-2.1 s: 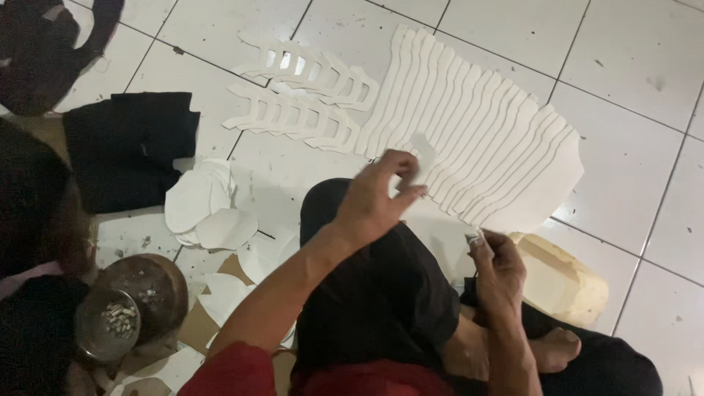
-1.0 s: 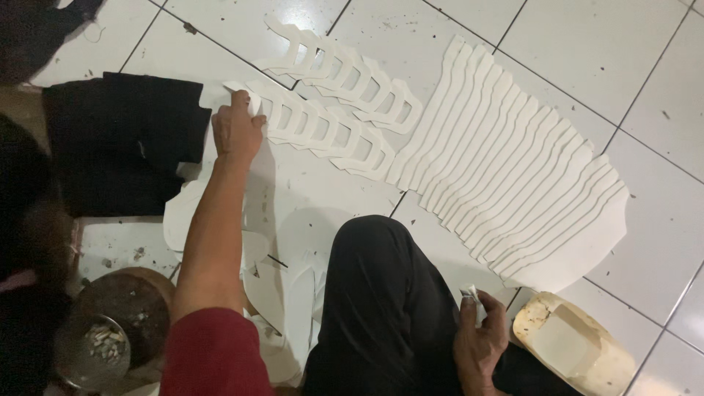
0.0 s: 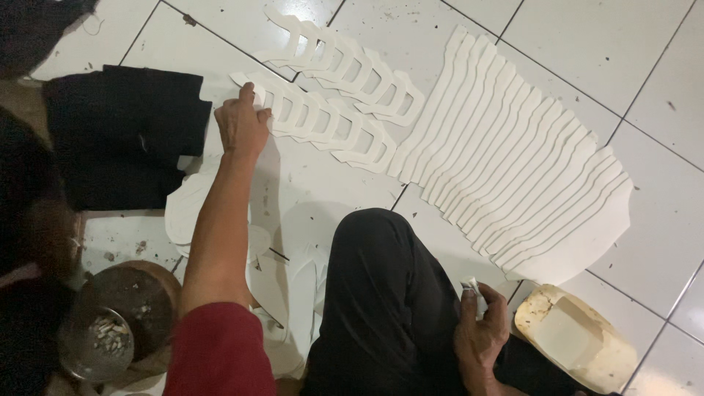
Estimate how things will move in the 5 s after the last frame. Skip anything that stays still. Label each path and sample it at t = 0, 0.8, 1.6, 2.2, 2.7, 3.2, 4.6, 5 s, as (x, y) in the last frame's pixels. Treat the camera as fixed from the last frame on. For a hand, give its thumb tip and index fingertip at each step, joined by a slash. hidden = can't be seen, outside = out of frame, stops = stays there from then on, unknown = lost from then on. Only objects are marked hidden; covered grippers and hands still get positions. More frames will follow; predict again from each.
white U-shaped cutout piece: (259, 96) (261, 156) (260, 158) (274, 150) (271, 143) (239, 113) (263, 95) (262, 96)
left hand: (267, 111)/(251, 88) (240, 131)/(256, 128) (247, 183)/(254, 169) (257, 179)/(263, 159) (266, 173)/(268, 154) (233, 130)/(234, 115) (252, 106)/(252, 94) (258, 104)/(254, 93)

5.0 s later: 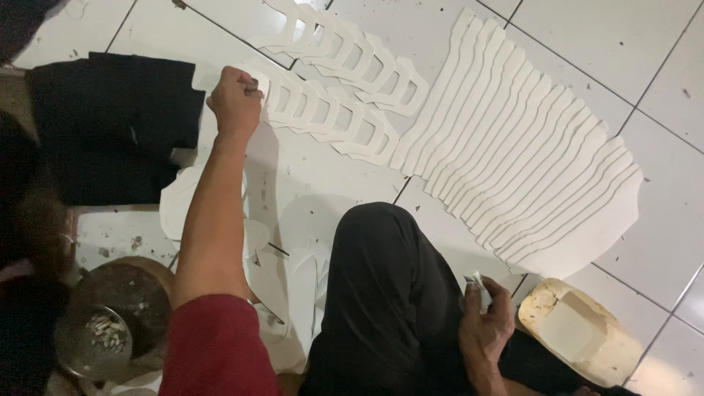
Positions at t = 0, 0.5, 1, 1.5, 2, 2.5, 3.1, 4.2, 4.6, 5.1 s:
small white glue applicator: (476, 287) (479, 288) (480, 299) (477, 309) (477, 306) (474, 307) (474, 308) (504, 332) (601, 393) (625, 389)
small bunch of white cutout pieces: hidden hidden hidden hidden (288, 294) (282, 266) (289, 267) (435, 241) (501, 295) (481, 286)
left hand: (255, 94)/(251, 83) (260, 168)/(263, 162) (310, 320)/(277, 285) (300, 343)/(298, 313) (272, 300)/(278, 310) (263, 278)/(272, 258) (281, 279)/(280, 275) (412, 258)/(418, 247) (497, 275)/(496, 268) (511, 263)/(504, 258)
right hand: (476, 288)/(482, 281) (475, 287)/(485, 279) (477, 298)/(486, 292) (474, 304)/(484, 299) (473, 302)/(484, 296) (471, 303)/(480, 298) (473, 303)/(481, 297) (503, 330)/(511, 325) outside/(612, 394) (622, 390)/(636, 390)

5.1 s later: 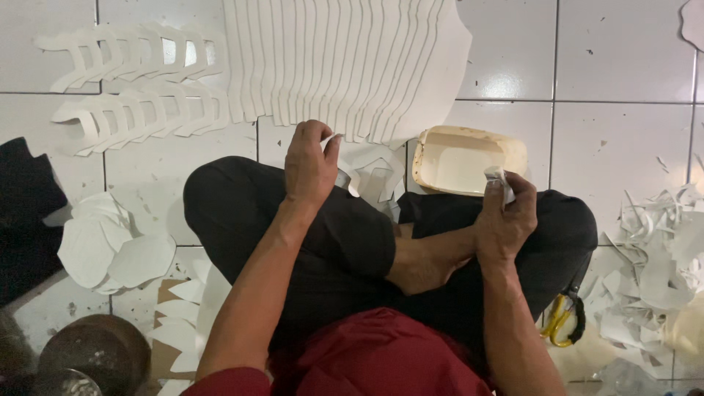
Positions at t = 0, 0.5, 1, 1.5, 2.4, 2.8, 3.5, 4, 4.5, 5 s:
small white glue applicator: (499, 185) (489, 179) (488, 186) (487, 185) (480, 189) (483, 192) (480, 190) (478, 191) (503, 217) (508, 216)
large stack of curved white pieces: (192, 319) (192, 319) (192, 319) (186, 342) (205, 325) (205, 323) (157, 306) outside outside outside
left hand: (334, 138)/(326, 137) (153, 247)/(152, 242) (226, 289)/(209, 282) (248, 330)/(236, 302) (270, 365)/(234, 323) (243, 337)/(234, 311) (161, 327)/(137, 297) outside outside (70, 392)/outside
right hand: (497, 187)/(508, 180) (491, 180)/(499, 175) (485, 179)/(494, 180) (484, 184)/(494, 181) (476, 186)/(486, 184) (478, 191)/(489, 184) (477, 184)/(488, 185) (475, 191)/(484, 187) (499, 215)/(510, 212) (507, 215)/(514, 211)

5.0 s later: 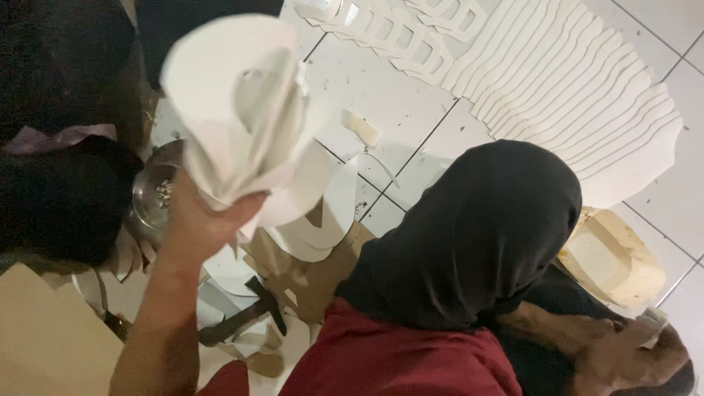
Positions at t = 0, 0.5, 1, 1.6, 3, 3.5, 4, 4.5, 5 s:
small white glue applicator: (651, 326) (641, 320) (641, 320) (640, 303) (646, 260) (680, 274) (688, 270) (655, 271) (653, 264)
large stack of curved white pieces: (244, 121) (311, 193) (318, 181) stops
white U-shaped cutout piece: hidden hidden hidden (254, 161) (660, 216) (670, 229) (679, 241) (667, 225) (628, 209)
left hand: (268, 199)/(220, 139) (330, 250)/(324, 211) (317, 225)/(314, 206) (243, 160)/(239, 169) (649, 234)/(653, 224) (650, 245)/(665, 232) (655, 261)/(681, 243) (644, 239)/(669, 227) (618, 205)/(619, 215)
right hand: (653, 324)/(659, 325) (643, 319)/(654, 321) (640, 320)/(650, 320) (647, 298)/(649, 303) (641, 256)/(654, 248) (673, 275)/(688, 271) (678, 265)/(692, 263) (650, 269)/(659, 264) (650, 263)/(654, 260)

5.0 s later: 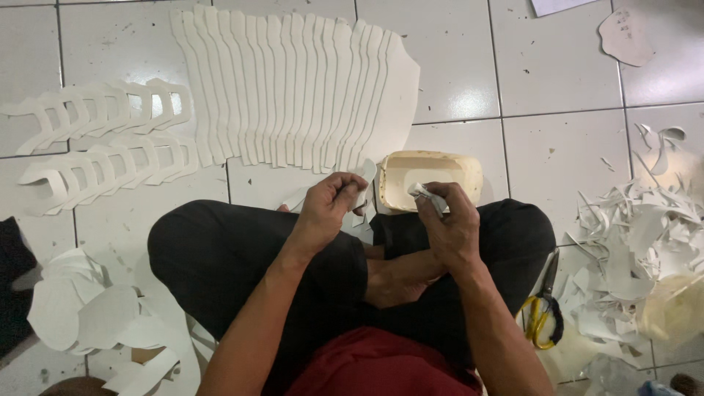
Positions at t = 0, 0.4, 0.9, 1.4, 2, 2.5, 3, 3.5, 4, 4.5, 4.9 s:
small white glue applicator: (425, 195) (420, 187) (420, 186) (397, 198) (412, 184) (422, 190) (400, 200) (401, 199) (422, 190) (425, 183) (407, 199)
white U-shaped cutout piece: (365, 178) (352, 186) (360, 177) (378, 180) (380, 187) (366, 178) (372, 176) (380, 194) (367, 177) (372, 181) (382, 192)
left hand: (354, 184)/(366, 186) (342, 175)/(339, 209) (362, 197)/(364, 181) (377, 200)/(382, 174) (378, 204)/(383, 178) (368, 189)/(373, 175) (375, 190)/(380, 174) (383, 198)/(386, 177) (373, 196)/(378, 181) (373, 193)/(380, 173) (380, 198)/(388, 177)
right hand: (421, 197)/(425, 190) (414, 190)/(417, 180) (420, 188)/(420, 180) (396, 204)/(398, 193) (407, 186)/(412, 179) (422, 192)/(423, 190) (398, 201)/(401, 190) (398, 202)/(401, 193) (421, 192)/(424, 187) (420, 188)/(424, 178) (399, 201)/(401, 192)

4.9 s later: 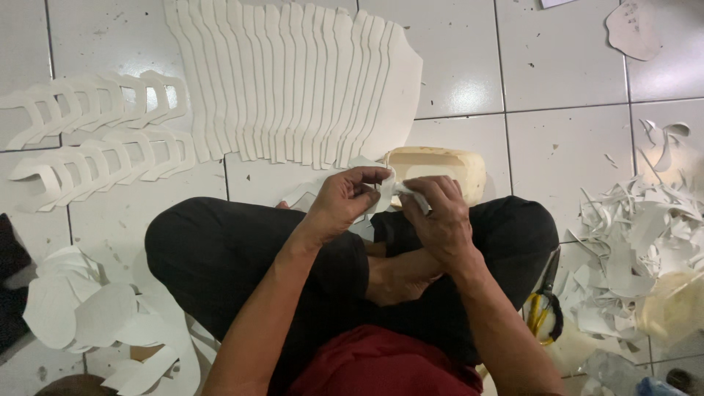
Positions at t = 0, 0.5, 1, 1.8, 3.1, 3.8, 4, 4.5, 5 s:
small white glue applicator: (409, 195) (407, 193) (421, 185) (403, 193) (428, 178) (412, 189) (423, 184) (421, 190) (406, 195)
left hand: (382, 193)/(390, 171) (383, 199)/(391, 175) (374, 192)/(377, 180) (380, 192)/(386, 172) (377, 191)/(382, 171) (389, 201)/(393, 177) (385, 196)/(389, 174) (380, 195)/(384, 171) (385, 200)/(391, 176)
right hand: (401, 196)/(403, 187) (404, 191)/(406, 183) (419, 189)/(422, 184) (402, 195)/(405, 185) (424, 184)/(427, 174) (407, 194)/(408, 186) (414, 185)/(419, 177) (425, 193)/(423, 188) (403, 197)/(402, 187)

